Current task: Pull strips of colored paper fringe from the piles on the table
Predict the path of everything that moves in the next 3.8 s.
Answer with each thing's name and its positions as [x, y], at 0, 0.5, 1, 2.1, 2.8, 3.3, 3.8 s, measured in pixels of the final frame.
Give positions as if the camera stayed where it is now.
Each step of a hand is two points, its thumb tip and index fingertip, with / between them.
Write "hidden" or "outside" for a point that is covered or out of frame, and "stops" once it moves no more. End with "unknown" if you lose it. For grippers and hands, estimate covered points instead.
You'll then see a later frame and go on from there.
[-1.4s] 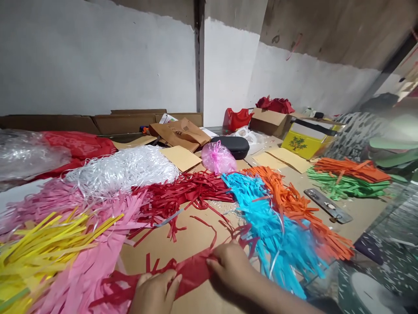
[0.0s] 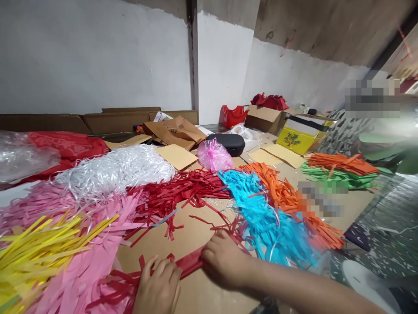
left hand: [170, 277]/[180, 274] [173, 267]/[172, 275] [166, 272]/[180, 269] [171, 273]/[170, 278] [179, 268]/[183, 269] [167, 281]/[179, 276] [176, 279]/[174, 287]
right hand: [205, 267]/[206, 262] [207, 251]/[210, 251] [206, 251]/[204, 245] [207, 249]/[209, 249] [199, 252]/[206, 254] [205, 251]/[209, 253] [207, 256]/[209, 254]

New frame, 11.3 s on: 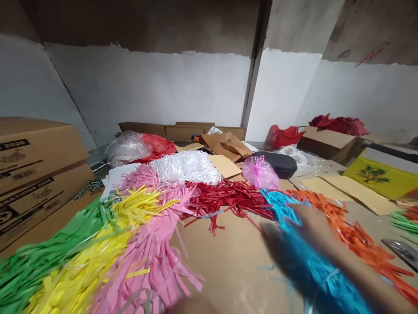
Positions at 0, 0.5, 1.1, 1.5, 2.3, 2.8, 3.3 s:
pink paper fringe sheet: hidden [162, 250] [163, 251] [162, 252] [162, 244] [159, 231] [156, 238]
left hand: [197, 255]/[195, 254] [168, 234]/[161, 238] [167, 235]/[162, 237] [170, 231]/[162, 238] [168, 230]/[163, 231] [166, 214]/[158, 218] [162, 218]/[158, 223]
right hand: [284, 212]/[280, 208] [189, 269]/[190, 259] [184, 268]/[185, 260] [182, 266]/[187, 259] [176, 261]/[177, 256] [155, 255]/[168, 235] [151, 267]/[164, 233]

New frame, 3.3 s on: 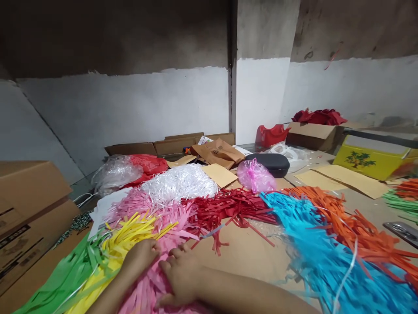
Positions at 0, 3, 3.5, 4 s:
pink paper fringe sheet: [154, 272] [245, 280] [240, 294] [235, 289]
right hand: [151, 311]/[163, 263] [252, 308]/[250, 289] [266, 312]/[262, 313] [251, 280]/[252, 290]

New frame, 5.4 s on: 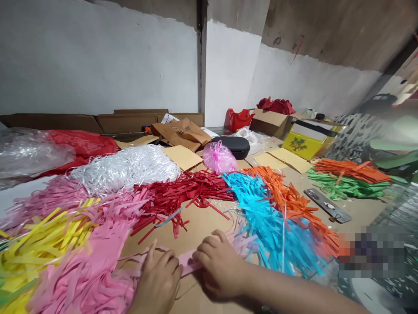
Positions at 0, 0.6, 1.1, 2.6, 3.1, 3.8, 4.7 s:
pink paper fringe sheet: [187, 263] [189, 257] [189, 254] [190, 256] [189, 256] [185, 258] [189, 257]
left hand: [177, 272]/[180, 274] [171, 258]/[168, 277] [180, 263]/[183, 264] [175, 257]/[174, 263] [184, 266]/[185, 262] [177, 259]/[183, 264] [182, 263]/[192, 259]
right hand: [204, 272]/[199, 260] [204, 248]/[205, 249] unknown

